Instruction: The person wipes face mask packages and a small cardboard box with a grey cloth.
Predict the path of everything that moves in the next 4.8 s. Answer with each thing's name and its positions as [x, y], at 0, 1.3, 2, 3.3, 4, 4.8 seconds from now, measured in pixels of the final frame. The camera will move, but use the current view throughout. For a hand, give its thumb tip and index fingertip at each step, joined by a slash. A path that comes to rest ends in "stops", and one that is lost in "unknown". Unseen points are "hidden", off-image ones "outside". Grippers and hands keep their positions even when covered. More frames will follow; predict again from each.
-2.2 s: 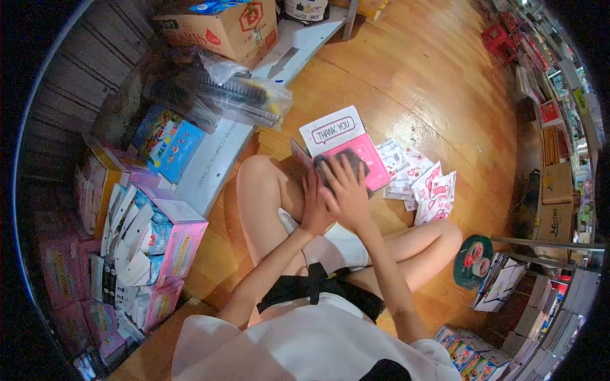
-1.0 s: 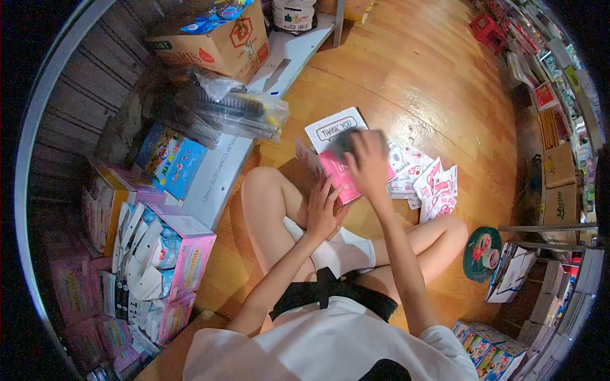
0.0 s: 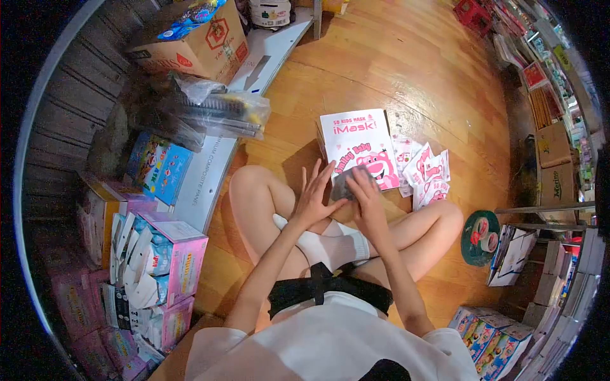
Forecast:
small printed cardboard mask box: [357, 150] [361, 147] [362, 148] [367, 178] [323, 158] [317, 160]
grey cloth: [349, 184] [361, 143] [346, 129] [418, 183] [349, 238] [359, 199]
left hand: [342, 200]/[332, 163] [349, 196]/[352, 179] [347, 196]/[352, 180] [337, 234]/[345, 223] [330, 195]/[332, 178] [300, 199]/[285, 144]
right hand: [357, 199]/[350, 177] [367, 154]/[360, 131] [355, 140]/[343, 119] [427, 156]/[418, 168] [357, 210]/[348, 208] [353, 180]/[367, 146]

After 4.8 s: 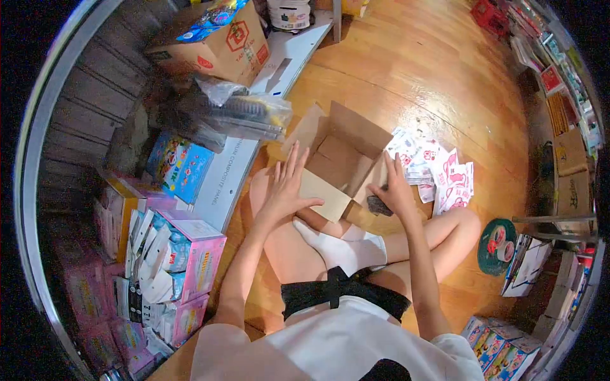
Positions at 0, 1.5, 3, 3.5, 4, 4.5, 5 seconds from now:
small printed cardboard mask box: [338, 164] [356, 179] stops
grey cloth: [379, 204] [415, 218] stops
white and pink mask packet: [403, 145] [403, 145] [423, 132] [340, 170] [338, 154] stops
white and pink mask packet: hidden [429, 162] [429, 162] [429, 162] [429, 162] [418, 158] [449, 140]
left hand: [320, 202]/[307, 147] [338, 188]/[330, 141] [336, 169]/[322, 149] [338, 172]/[329, 160] [325, 167]/[318, 157] [325, 166]/[318, 154] [329, 164]/[317, 153]
right hand: [374, 185]/[388, 151] [397, 193]/[401, 189] [438, 135]/[444, 126] [359, 165]/[336, 152] [408, 205]/[408, 190] [421, 165]/[433, 159] [439, 152]/[449, 148]

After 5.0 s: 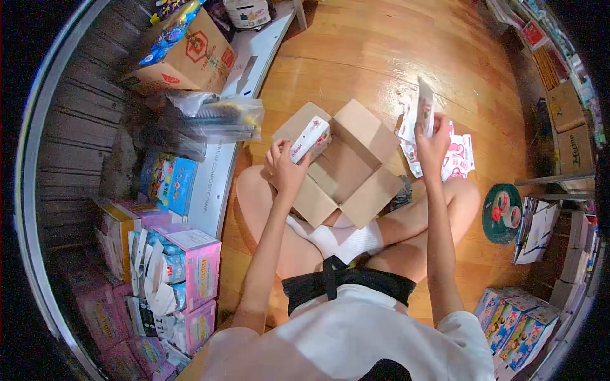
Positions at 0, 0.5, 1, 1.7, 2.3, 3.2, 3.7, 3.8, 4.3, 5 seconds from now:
white and pink mask packet: [311, 140] [330, 183] [319, 185] [303, 191] hidden hidden hidden hidden [290, 182] hidden
white and pink mask packet: [425, 108] [409, 131] [359, 189] [348, 202] [353, 185] [292, 199] [297, 191] [307, 192] [287, 197] hidden
white and pink mask packet: [441, 142] [441, 142] [441, 142] [441, 142] [441, 142] [445, 143] [463, 147] [439, 176] [336, 200] [363, 252]
left hand: [306, 153]/[293, 145] [310, 166]/[318, 163] [305, 155]/[328, 154] [317, 188]/[305, 148] [288, 214]/[303, 178] [300, 213]/[290, 202] [310, 205]/[301, 193] [314, 204]/[307, 192] [294, 208]/[309, 196] [332, 221]/[339, 213]
right hand: [418, 122]/[429, 117] [395, 151]/[410, 145] [367, 214]/[368, 212] [382, 201]/[398, 151] [378, 197]/[383, 176] [454, 166]/[450, 151] [490, 159]/[493, 157] [471, 185]/[477, 179] [367, 202]/[373, 201] [344, 230]/[341, 219]

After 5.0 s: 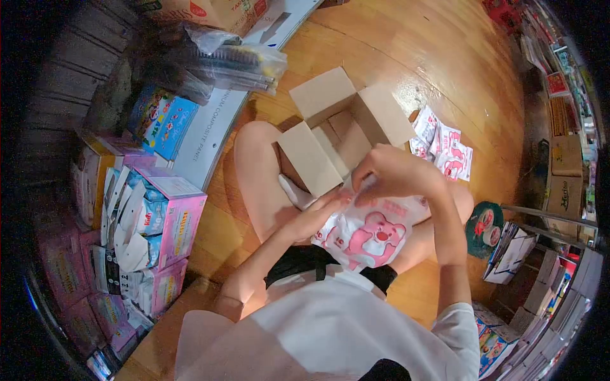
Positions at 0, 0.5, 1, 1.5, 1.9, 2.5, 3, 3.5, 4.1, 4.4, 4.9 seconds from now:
white and pink mask packet: hidden hidden [326, 126] [319, 125] [322, 134] [346, 149] hidden hidden [328, 125] [332, 129] [298, 132]
white and pink mask packet: [370, 231] [362, 215] [346, 172] [344, 169] [347, 173] [361, 188] [321, 170] [319, 165] hidden hidden hidden
white and pink mask packet: [451, 157] [451, 157] [451, 157] [451, 157] [451, 157] [451, 157] [451, 164] [459, 148] [347, 179] [350, 174] [320, 170]
left hand: [343, 193]/[346, 187] [353, 215]/[349, 187] [332, 171]/[324, 161] [329, 172]/[323, 161] [338, 179]/[329, 166] [347, 197]/[340, 183] [297, 175]/[297, 167] [302, 170]/[301, 163] [334, 179]/[322, 158] [333, 189]/[330, 166] [318, 189]/[305, 170]
right hand: [361, 204]/[360, 192] [344, 178]/[336, 157] [369, 203]/[382, 173] [357, 207]/[372, 179] [358, 208]/[375, 188] [371, 187]/[380, 164] [456, 166]/[464, 153] [469, 162]/[470, 147] [361, 175]/[374, 160] [365, 174]/[376, 159] [454, 136]/[458, 139]

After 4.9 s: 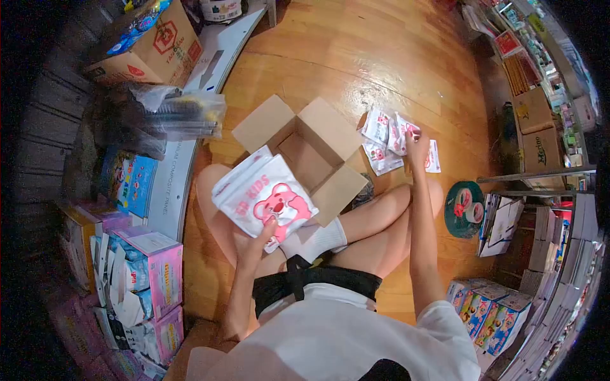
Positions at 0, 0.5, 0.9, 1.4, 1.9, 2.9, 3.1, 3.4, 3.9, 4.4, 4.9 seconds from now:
white and pink mask packet: [242, 171] [222, 172] [284, 163] [286, 167] [286, 167] hidden hidden hidden [258, 167] [242, 172] [268, 169]
white and pink mask packet: [271, 203] [256, 203] [299, 199] hidden hidden hidden hidden hidden hidden hidden hidden
white and pink mask packet: [406, 134] [410, 135] [323, 205] [312, 213] [299, 213] [275, 208] [267, 217] [265, 218] [289, 202] [280, 198] [282, 207]
white and pink mask packet: hidden hidden [376, 143] [376, 143] [376, 143] [398, 137] [393, 130] [386, 131] [370, 188] [350, 179] [302, 189]
left hand: [273, 221]/[258, 205] [266, 221]/[251, 205] [315, 226]/[286, 190] [296, 230]/[289, 192] [298, 232]/[289, 198] [277, 223]/[271, 209] [269, 229]/[262, 215] [267, 231]/[256, 213] [294, 212]/[277, 192] [290, 206]/[264, 191] [301, 213]/[286, 196]
right hand: [407, 130]/[412, 131] [419, 139]/[429, 126] [317, 185]/[304, 177] [291, 186]/[279, 177] [318, 178]/[300, 159] [394, 156]/[404, 135] [390, 143]/[399, 124] [406, 137]/[405, 126] [391, 169]/[393, 160] [352, 177]/[362, 187] [281, 213]/[287, 209]

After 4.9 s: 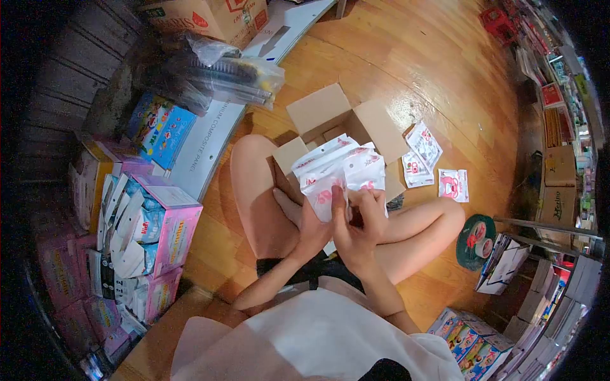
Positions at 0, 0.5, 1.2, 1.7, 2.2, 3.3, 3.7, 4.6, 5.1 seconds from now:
white and pink mask packet: [321, 152] [326, 147] [332, 140] [334, 108] [334, 125] [332, 124] [331, 125] [343, 126] [340, 117]
white and pink mask packet: [362, 179] [339, 192] [346, 193] [347, 144] [342, 151] [343, 146] [345, 150] [350, 155] [345, 146]
left hand: [344, 203]/[330, 183] [345, 217]/[332, 189] [348, 220]/[338, 187] [336, 161]/[331, 140] [334, 164]/[315, 134] [338, 156]/[304, 133] [323, 150]/[292, 118] [337, 139]/[334, 127] [335, 139]/[335, 114]
right hand: [332, 198]/[341, 195] [381, 176]/[350, 177] [369, 214]/[370, 149] [363, 153]/[357, 109] [351, 150]/[358, 120] [345, 160]/[357, 147] [325, 163]/[353, 140] [332, 164]/[361, 136] [327, 161]/[362, 137]

